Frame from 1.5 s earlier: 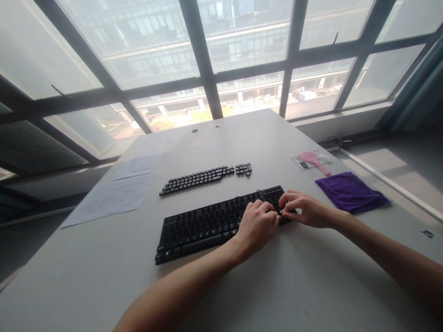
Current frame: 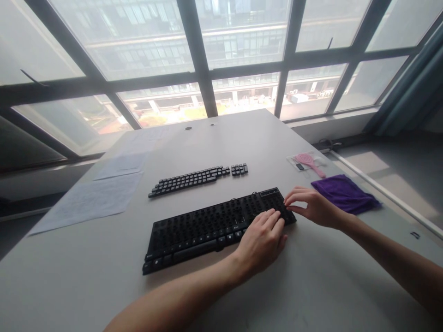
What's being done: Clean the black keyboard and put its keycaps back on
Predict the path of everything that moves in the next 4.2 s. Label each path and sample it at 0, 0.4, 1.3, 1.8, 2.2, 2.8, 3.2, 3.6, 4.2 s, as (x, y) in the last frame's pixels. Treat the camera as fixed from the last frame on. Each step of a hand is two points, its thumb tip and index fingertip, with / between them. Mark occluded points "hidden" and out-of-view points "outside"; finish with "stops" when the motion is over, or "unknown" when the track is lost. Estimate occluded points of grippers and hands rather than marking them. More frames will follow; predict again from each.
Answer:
black oblong keycap: (285, 205) (284, 209) (285, 213) (286, 215) hidden hidden hidden hidden hidden
wide black keycap: (152, 196) (152, 196) (152, 196) (152, 196) (152, 196) (153, 197) (154, 198) (153, 205) (147, 216)
small black keycap: hidden hidden hidden hidden hidden hidden (164, 194) (161, 201) (161, 204)
left hand: (287, 237)/(286, 222) (283, 233)/(287, 222) (284, 233)/(289, 222) (285, 234)/(291, 221) (236, 204)/(240, 195) (147, 199)/(150, 195) (151, 201)/(155, 198) (150, 207)/(151, 206) (143, 221)/(144, 218)
right hand: (287, 208)/(287, 210) (287, 213)/(285, 217) (288, 216)/(289, 221) (290, 216)/(288, 221) (270, 210)/(268, 214) (167, 195)/(169, 198) (162, 198)/(163, 198) (156, 205)/(159, 205) (155, 208)/(156, 209)

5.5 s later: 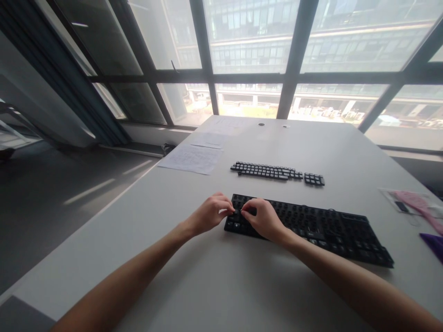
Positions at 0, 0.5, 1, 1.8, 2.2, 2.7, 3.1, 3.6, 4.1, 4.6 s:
small black keycap: (239, 173) (239, 173) (239, 173) (239, 173) (241, 172) (236, 171) (246, 201) (250, 213) (250, 215) (250, 217)
small black keycap: (244, 173) (244, 173) (244, 173) (244, 173) (245, 173) (242, 174) (242, 180) (259, 213) (253, 216) (254, 217)
left hand: (233, 211)/(235, 216) (231, 211)/(234, 219) (234, 217)/(236, 220) (233, 179)/(235, 176) (240, 176)/(242, 173) (235, 173)/(236, 173) (243, 203)/(245, 202) (248, 214)/(250, 218) (248, 218)/(250, 222) (248, 219)/(248, 223)
right hand: (243, 212)/(241, 215) (242, 214)/(242, 223) (241, 218)/(243, 225) (255, 182)/(251, 183) (246, 174)/(245, 174) (243, 174)/(243, 178) (244, 180)/(242, 182) (259, 214)/(258, 215) (254, 216)/(252, 220) (254, 218)/(253, 225)

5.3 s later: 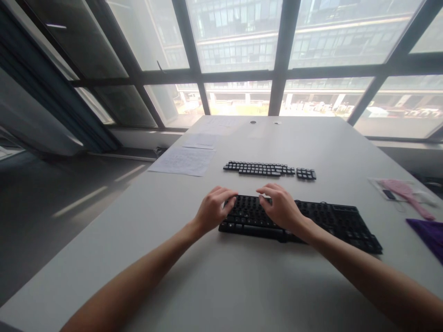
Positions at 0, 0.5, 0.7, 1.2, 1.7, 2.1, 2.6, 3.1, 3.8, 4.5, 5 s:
small black keycap: (241, 172) (240, 172) (241, 172) (239, 174) (240, 186) (253, 213) (255, 214) (255, 215) (255, 217) hidden hidden
small black keycap: (245, 172) (246, 172) (245, 172) (243, 173) (243, 173) (261, 207) (259, 213) (259, 214) (260, 217) hidden hidden
left hand: (233, 198)/(238, 195) (238, 173)/(242, 171) (239, 174)/(241, 173) (240, 175)/(241, 176) (240, 187)/(241, 186) (252, 214)/(255, 214) (254, 215)/(256, 221) (254, 215)/(257, 222) (254, 219)/(255, 224) (248, 172)/(250, 172) (248, 176)/(250, 176)
right hand: (260, 196)/(254, 194) (249, 175)/(245, 174) (246, 175)/(244, 176) (244, 174)/(243, 176) (245, 173)/(243, 176) (263, 207)/(261, 208) (262, 214)/(259, 215) (260, 214)/(258, 219) (260, 219)/(260, 225) (256, 173)/(254, 174) (252, 176)/(252, 180)

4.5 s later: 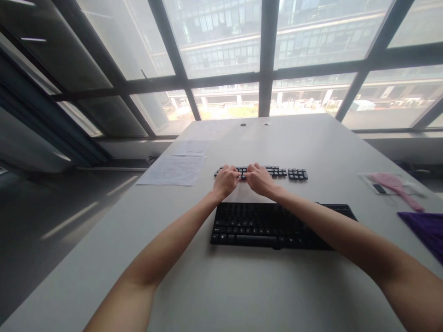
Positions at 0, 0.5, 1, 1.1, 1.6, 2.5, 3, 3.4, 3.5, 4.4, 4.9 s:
small black keycap: (240, 178) (240, 181) (253, 208) (258, 217) (260, 223) (260, 226) hidden hidden hidden hidden hidden
small black keycap: (246, 177) (244, 180) (261, 204) (264, 216) (265, 222) (265, 225) hidden hidden hidden hidden hidden
small black keycap: hidden hidden (249, 178) (249, 178) (249, 178) (249, 178) (249, 178) (249, 179) (249, 180) (270, 216) (277, 220)
small black keycap: hidden hidden (253, 178) (253, 178) (253, 178) (253, 178) (253, 178) (253, 179) (253, 179) (275, 203) (283, 219)
left hand: (240, 178)/(242, 178) (240, 182)/(242, 182) (253, 208)/(254, 209) (257, 217)/(260, 218) (258, 222)/(261, 226) (259, 228)/(259, 233) (245, 180)/(247, 177) (247, 180)/(249, 180) (247, 180)/(249, 181) (267, 216)/(269, 215) (270, 222)/(274, 223)
right hand: (247, 178)/(246, 180) (244, 182)/(244, 185) (263, 204)/(261, 206) (267, 216)/(265, 217) (268, 222)/(265, 224) (267, 229)/(266, 235) (259, 181)/(256, 182) (254, 180)/(253, 183) (252, 181)/(253, 183) (275, 204)/(276, 205) (281, 221)/(280, 222)

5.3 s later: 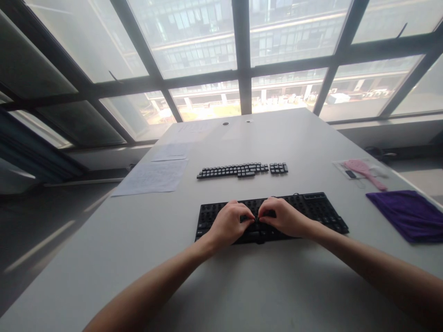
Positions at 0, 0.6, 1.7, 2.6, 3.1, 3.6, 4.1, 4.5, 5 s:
small black keycap: (239, 176) (239, 176) (237, 177) (238, 179) (265, 213) (268, 216) (268, 217) (268, 218) hidden
small black keycap: (244, 175) (244, 175) (245, 175) (241, 178) (270, 207) (271, 215) (271, 216) (272, 217) hidden
left hand: (253, 220)/(256, 222) (256, 223)/(254, 229) (236, 178)/(239, 176) (239, 180)/(239, 181) (264, 213)/(267, 210) (266, 218)/(271, 218) (267, 219)/(267, 225) (268, 227)/(270, 220) (268, 223)/(270, 220)
right hand: (262, 219)/(260, 221) (260, 222)/(261, 228) (249, 178)/(246, 178) (242, 180)/(243, 183) (272, 207)/(271, 209) (274, 217)/(272, 220) (274, 219)/(272, 223) (275, 221)/(274, 226) (272, 202)/(269, 204)

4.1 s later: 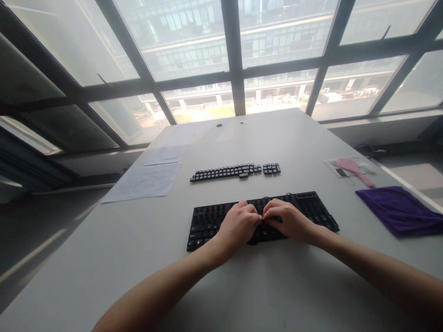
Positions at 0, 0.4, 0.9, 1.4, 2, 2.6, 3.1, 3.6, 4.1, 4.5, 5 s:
long black keycap: (244, 175) (244, 175) (244, 175) (242, 176) (243, 179) (267, 201) (273, 214) (276, 217) stops
left hand: (260, 221)/(260, 226) (260, 228)/(262, 221) (260, 225)/(262, 222) (256, 224)/(256, 223) (260, 228)/(264, 225) (268, 235)/(268, 221) (266, 231)/(269, 221) (274, 234)/(274, 217) (275, 238)/(274, 218) (274, 238)/(275, 218) (261, 196)/(264, 187)
right hand: (266, 220)/(264, 224) (268, 222)/(266, 228) (264, 203)/(261, 205) (247, 177)/(244, 179) (246, 179)/(246, 183) (270, 202)/(269, 203) (277, 216)/(274, 218) (283, 222)/(275, 222) (283, 224)/(278, 224) (281, 221)/(280, 225) (293, 184)/(285, 182)

